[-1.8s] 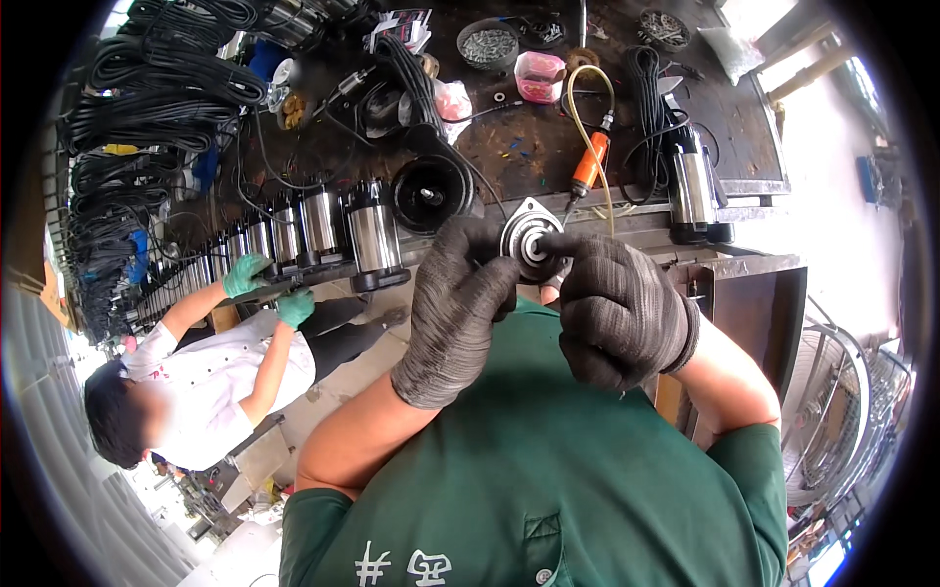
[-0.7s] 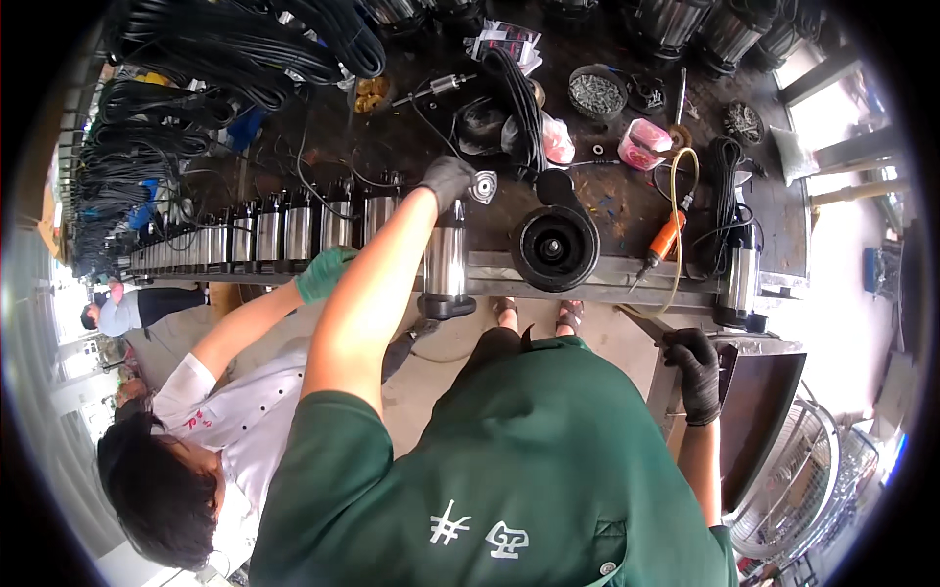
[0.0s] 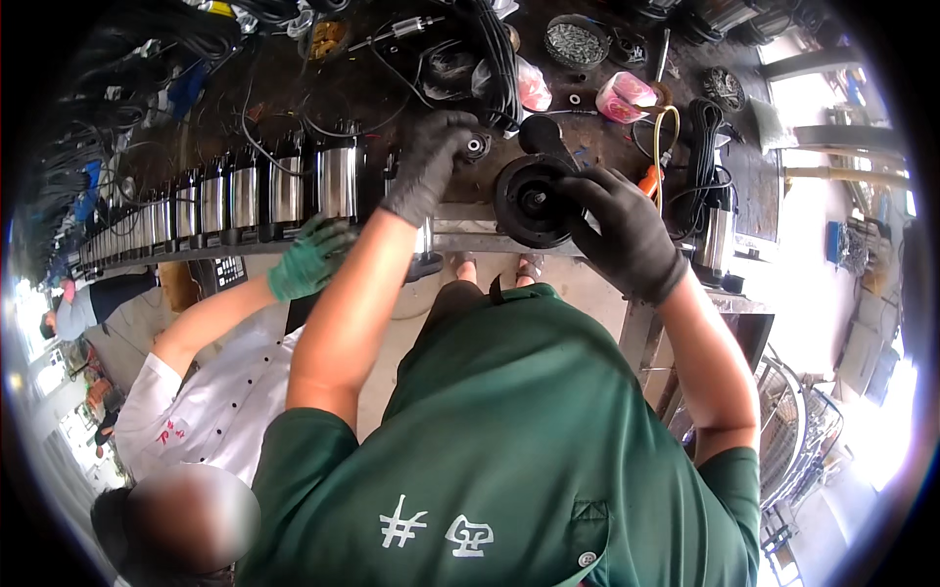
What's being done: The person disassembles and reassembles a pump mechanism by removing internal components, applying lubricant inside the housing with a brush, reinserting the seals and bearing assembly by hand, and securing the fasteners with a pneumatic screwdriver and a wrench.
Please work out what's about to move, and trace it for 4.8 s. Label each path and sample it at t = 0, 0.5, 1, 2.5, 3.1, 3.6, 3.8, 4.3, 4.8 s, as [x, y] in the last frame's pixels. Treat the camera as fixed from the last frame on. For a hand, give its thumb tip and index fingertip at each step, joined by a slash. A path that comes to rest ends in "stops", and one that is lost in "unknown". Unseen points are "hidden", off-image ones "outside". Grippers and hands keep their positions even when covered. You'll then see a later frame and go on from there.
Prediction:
small coil spring seal: hidden hidden hidden hidden [628, 299] [673, 356] [685, 367] [696, 354] [606, 264]
left hand: [472, 137]/[478, 129] [523, 214]/[494, 162] [526, 210]/[495, 162] [516, 203]/[487, 165] [625, 297]/[619, 283] [670, 357]/[672, 322] [684, 367]/[683, 332] [698, 360]/[687, 327] [602, 275]/[593, 251]
right hand: [578, 216]/[568, 187] [532, 210]/[515, 200] [523, 210]/[497, 202] [614, 158]/[598, 132] [634, 319]/[657, 269] [671, 373]/[695, 342] [684, 382]/[713, 351] [691, 375]/[723, 349] [708, 305]/[730, 287]

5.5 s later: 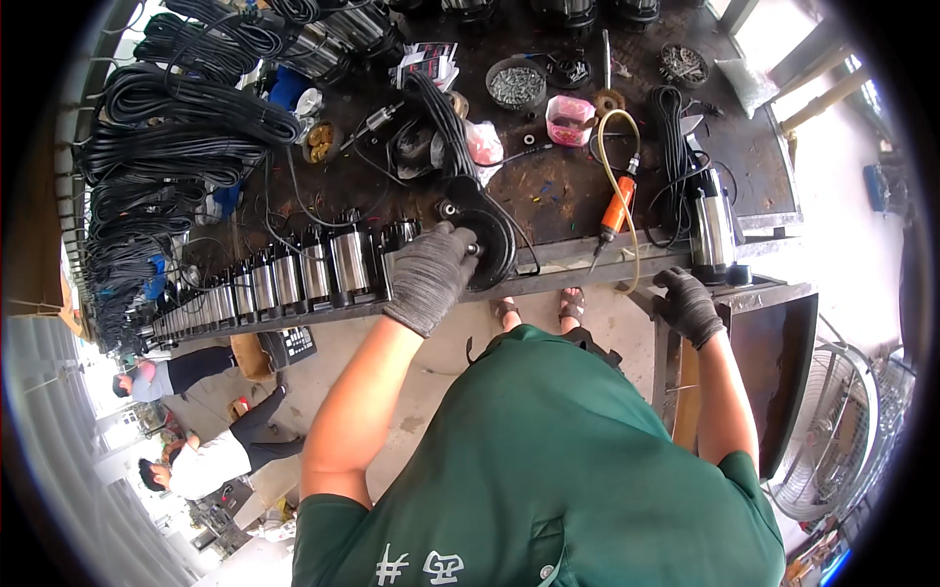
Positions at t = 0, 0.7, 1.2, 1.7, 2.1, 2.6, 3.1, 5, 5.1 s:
small coil spring seal: [473, 249] hidden hidden hidden hidden hidden hidden [466, 232] [455, 228]
wooden-handled brush: [577, 125] [577, 125] [577, 125] [577, 125] [577, 125] [577, 125] [591, 124] [595, 121] [576, 153]
left hand: [473, 259]/[468, 238] [421, 291]/[421, 296] [402, 291]/[405, 297] [448, 264]/[448, 257] [461, 264]/[457, 250] [460, 259]/[459, 237] [478, 249]/[475, 243] [467, 242]/[461, 234] [453, 235]/[452, 227]
right hand: [658, 299]/[659, 282] [509, 126]/[510, 126] [513, 124]/[518, 123] [483, 258]/[472, 245] [483, 259]/[489, 246] [482, 247]/[476, 231] [592, 120]/[599, 111] [629, 140]/[618, 131] [606, 178]/[603, 167]

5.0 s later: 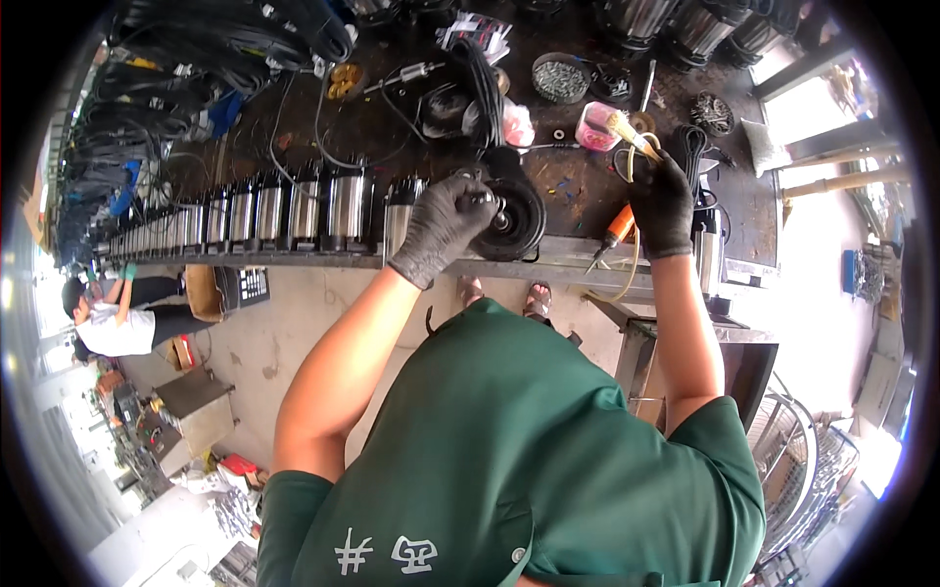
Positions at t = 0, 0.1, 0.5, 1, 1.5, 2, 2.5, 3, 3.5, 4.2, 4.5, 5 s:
small coil spring seal: [495, 201] [486, 195] [469, 200] [467, 203] [497, 219] [499, 218] [495, 219] hidden hidden [503, 222] stops
wooden-handled brush: [634, 136] [614, 160] [519, 244] [536, 211] [571, 186] [620, 204] [649, 220] [652, 223] [653, 224] [510, 244] [518, 226] [502, 193]
left hand: [494, 211]/[489, 203] [484, 200]/[482, 193] [459, 198]/[461, 206] [458, 201]/[461, 208] [491, 221]/[487, 204] [492, 224]/[495, 202] [488, 224]/[486, 209] [489, 223]/[491, 205] [488, 223]/[485, 207] [495, 257]/[479, 191] [498, 255]/[485, 188] [503, 258]/[491, 189]
right hand: [662, 163]/[654, 152] [638, 189]/[638, 178] [548, 269]/[541, 256] [562, 220]/[562, 212] [615, 186]/[604, 186] [655, 212]/[649, 218] [674, 238]/[669, 234] [675, 240]/[670, 233] [679, 242]/[671, 234] [526, 280]/[525, 263] [541, 258]/[539, 242] [542, 188]/[530, 177]

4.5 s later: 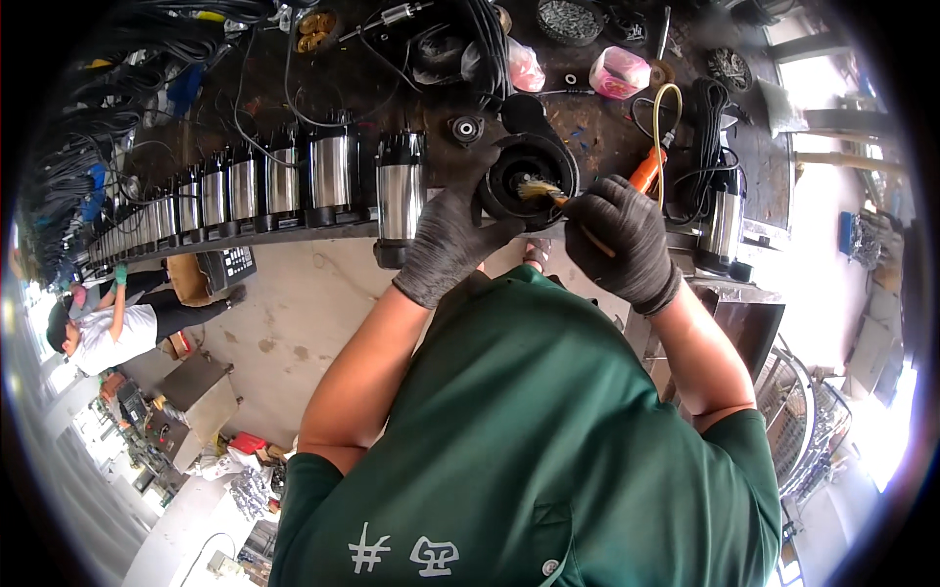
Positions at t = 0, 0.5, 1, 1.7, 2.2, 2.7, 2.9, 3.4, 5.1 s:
triangular metal bearing plate: [466, 129] [466, 129] [466, 129] [466, 129] [469, 131] [486, 146] [488, 147] [466, 136] [805, 377]
wooden-handled brush: [558, 198] [539, 155] [521, 194] [635, 73] [639, 79] stops
left hand: [520, 223]/[502, 144] [528, 228]/[509, 145] [526, 231]/[511, 148] [473, 149]/[465, 141] [469, 140]/[452, 125] [492, 158]/[461, 127] [494, 160]/[464, 124] [476, 131]/[462, 136] [720, 383]/[757, 351]
right hand: [576, 230]/[575, 213] [575, 146]/[559, 133] [561, 219]/[554, 204] [664, 71]/[659, 73] [679, 149]/[676, 136] [661, 188]/[653, 175] [674, 216]/[667, 205] [661, 209]/[655, 197] [761, 360]/[761, 312]

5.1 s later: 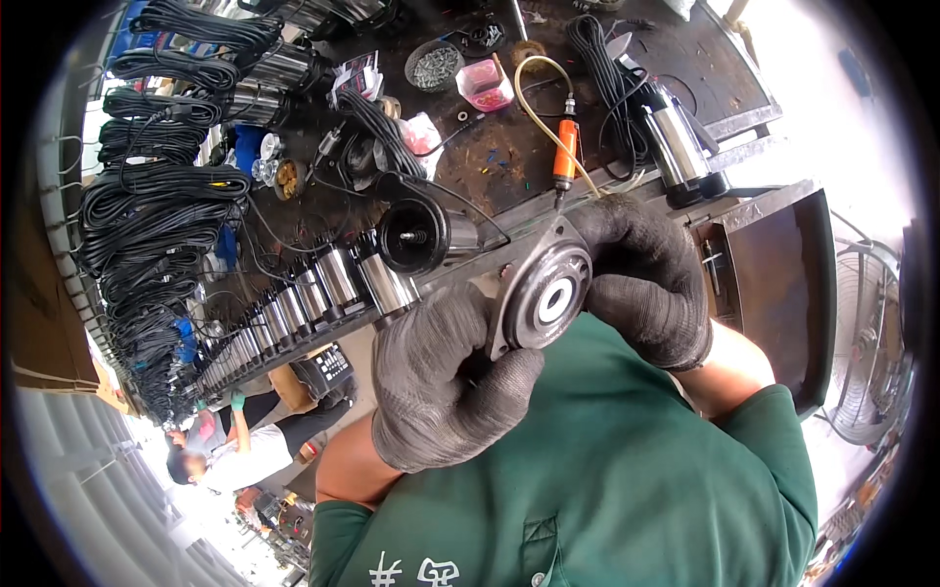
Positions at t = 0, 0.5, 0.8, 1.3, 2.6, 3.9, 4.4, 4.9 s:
triangular metal bearing plate: [546, 293] [549, 281] [545, 284] [531, 265] [522, 246] [541, 269] [536, 268] [498, 258]
left hand: [520, 344]/[521, 291] [535, 331]/[530, 290] [530, 338]/[524, 305] [508, 311]/[503, 290] [500, 285]/[497, 270] [510, 313]/[508, 288] [465, 297]/[486, 254] [458, 298]/[450, 252]
right hand: [590, 293]/[551, 237] [576, 286]/[570, 234] [554, 291]/[572, 245] [761, 293]/[731, 204] [649, 409]/[658, 386] [640, 392]/[650, 366] [586, 280]/[582, 261] [534, 269]/[532, 226]

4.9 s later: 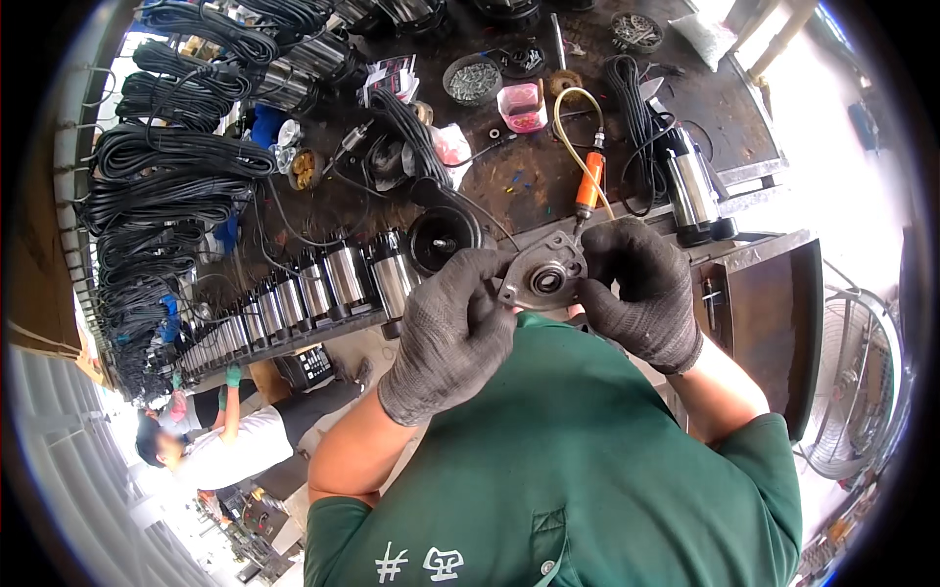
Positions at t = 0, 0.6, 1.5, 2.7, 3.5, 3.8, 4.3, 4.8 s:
triangular metal bearing plate: [546, 276] [519, 288] [487, 275] [437, 242] stops
left hand: [509, 309]/[508, 264] [509, 304]/[487, 286] [472, 277]/[463, 278] [388, 283]/[393, 256] [376, 286]/[381, 277] [373, 287]/[380, 284] [371, 287]/[378, 286] [377, 283]/[382, 271]
right hand: [581, 289]/[586, 251] [539, 308]/[558, 284] [498, 277]/[513, 259] [455, 263]/[436, 228] [590, 182]/[612, 157] [598, 163]/[614, 160] [592, 163]/[605, 161] [594, 173]/[594, 169]

